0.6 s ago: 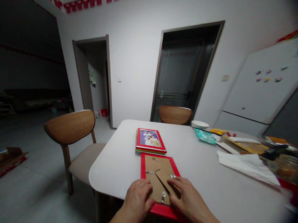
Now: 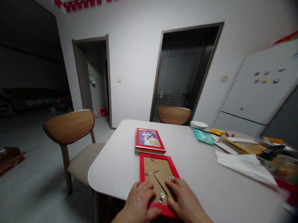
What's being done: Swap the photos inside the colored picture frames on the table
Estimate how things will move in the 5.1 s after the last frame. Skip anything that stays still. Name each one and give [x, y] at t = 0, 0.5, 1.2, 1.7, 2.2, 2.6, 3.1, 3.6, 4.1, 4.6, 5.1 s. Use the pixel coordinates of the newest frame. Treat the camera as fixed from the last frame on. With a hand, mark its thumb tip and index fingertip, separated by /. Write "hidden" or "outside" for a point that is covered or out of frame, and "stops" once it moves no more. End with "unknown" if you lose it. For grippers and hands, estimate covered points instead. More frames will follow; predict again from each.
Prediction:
left hand: [160, 215]/[158, 198] [160, 222]/[156, 197] [159, 222]/[155, 198] [159, 221]/[152, 203] [159, 222]/[151, 203] outside/[151, 203] [158, 220]/[151, 204] [159, 221]/[151, 204] [157, 219]/[152, 202] [158, 219]/[152, 202] [157, 214]/[153, 199]
right hand: [171, 196]/[164, 183] [162, 197]/[157, 198] [159, 185]/[155, 176] [149, 175]/[146, 179] [146, 174]/[147, 178] [151, 162]/[150, 163] [152, 157]/[154, 158] [167, 169]/[165, 172] [171, 175]/[168, 177] [172, 175]/[170, 181] [164, 202]/[160, 204]

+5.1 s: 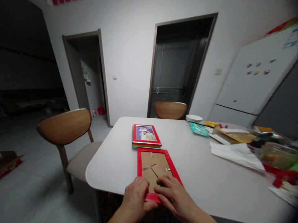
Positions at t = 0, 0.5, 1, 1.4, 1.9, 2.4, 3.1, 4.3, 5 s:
red picture frame with couple photo: [156, 173] [157, 174] [157, 173] [157, 173] [157, 174] [159, 167] [148, 171] [196, 169] [196, 169]
red picture frame: [146, 134] [146, 134] [146, 134] [146, 134] [146, 134] [146, 134] [146, 134] [146, 134] [151, 143]
purple family photo with beige backing paper: [146, 134] [146, 134] [146, 134] [146, 134] [146, 134] [146, 134] [146, 134] [146, 134] [151, 143]
left hand: [154, 206]/[149, 192] [155, 206]/[149, 193] [154, 206]/[149, 194] [154, 203]/[150, 194] [153, 205]/[150, 193] [156, 199]/[153, 184] [143, 176]/[141, 166] [143, 148]/[140, 138] [146, 155]/[144, 147]
right hand: [159, 193]/[156, 196] [161, 188]/[157, 192] [159, 182]/[155, 179] [157, 197]/[155, 196] [172, 185]/[168, 175] [179, 165]/[177, 154] [171, 174]/[172, 165] [169, 145]/[168, 142] [165, 147]/[162, 145]

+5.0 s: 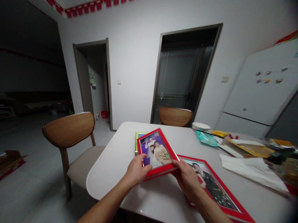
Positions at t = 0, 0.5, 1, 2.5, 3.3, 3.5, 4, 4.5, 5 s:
red picture frame: [156, 152] [163, 188] [155, 188] stops
brown backing board with stand: hidden [163, 183] [155, 185] stops
left hand: [150, 165]/[148, 156] [151, 180]/[146, 163] [135, 190]/[134, 171] [136, 190]/[139, 177] stops
right hand: [172, 158]/[168, 155] [159, 222]/[145, 192] [143, 213]/[135, 200] [157, 197]/[153, 198] [145, 177]/[144, 179] [144, 176]/[144, 178] [144, 176]/[145, 177] [148, 178]/[147, 179] [154, 184]/[152, 179]

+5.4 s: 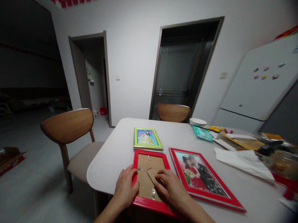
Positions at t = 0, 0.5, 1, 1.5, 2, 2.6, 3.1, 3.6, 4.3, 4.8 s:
right hand: [156, 180]/[154, 180] [149, 160]/[147, 159] [147, 160]/[146, 161] [141, 170]/[140, 170] [141, 172]/[139, 173] [144, 174]/[139, 173] [154, 173]/[149, 168] [166, 174]/[163, 175] [165, 170]/[163, 172] [158, 170]/[157, 171]

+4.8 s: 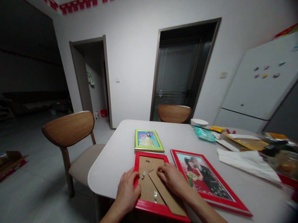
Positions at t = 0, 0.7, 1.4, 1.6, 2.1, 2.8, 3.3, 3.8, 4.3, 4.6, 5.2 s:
red picture frame: [156, 181] [156, 181] [156, 181] [156, 181] [156, 181] [156, 181] [156, 181] [156, 181] [156, 181] [157, 183] [162, 184]
brown backing board with stand: [156, 180] [156, 180] [156, 180] [156, 180] [156, 180] [156, 180] [154, 180] [157, 176] [129, 155] [114, 163] [112, 161]
left hand: [137, 184]/[140, 175] [137, 184]/[141, 176] [138, 185]/[140, 175] [138, 184]/[141, 175] [142, 174]/[144, 174] [140, 176]/[143, 174] [142, 179]/[143, 175] [155, 174]/[158, 162] [126, 153]/[131, 149] [109, 159]/[115, 157] [135, 181]/[136, 167]
right hand: [160, 173]/[159, 173] [153, 191]/[150, 192] [155, 184]/[153, 179] [154, 174]/[152, 169] [150, 161]/[150, 162] [149, 163]/[146, 162] [159, 190]/[157, 178] [161, 177]/[158, 166] [162, 166]/[160, 161] [170, 178]/[168, 171] [177, 173]/[175, 160]

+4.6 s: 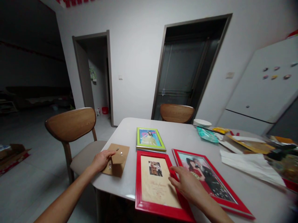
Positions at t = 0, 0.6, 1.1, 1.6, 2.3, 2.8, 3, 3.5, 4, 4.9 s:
red picture frame: [159, 182] [163, 183] [167, 182] [163, 182] [158, 181] stops
purple family photo with beige backing paper: [158, 181] [163, 181] [161, 169] [138, 174] [136, 174] [136, 174] stops
left hand: [111, 156]/[117, 154] [136, 178]/[138, 165] [172, 191]/[178, 171] [122, 178]/[122, 163] [131, 196]/[135, 176] [127, 196]/[138, 179] [128, 196]/[138, 179] [128, 193]/[139, 180] [129, 193]/[139, 179] [132, 188]/[140, 179]
right hand: [171, 178]/[170, 170] [179, 173]/[177, 160] [179, 168]/[179, 155] [178, 176]/[173, 168] [173, 178]/[170, 172] stops

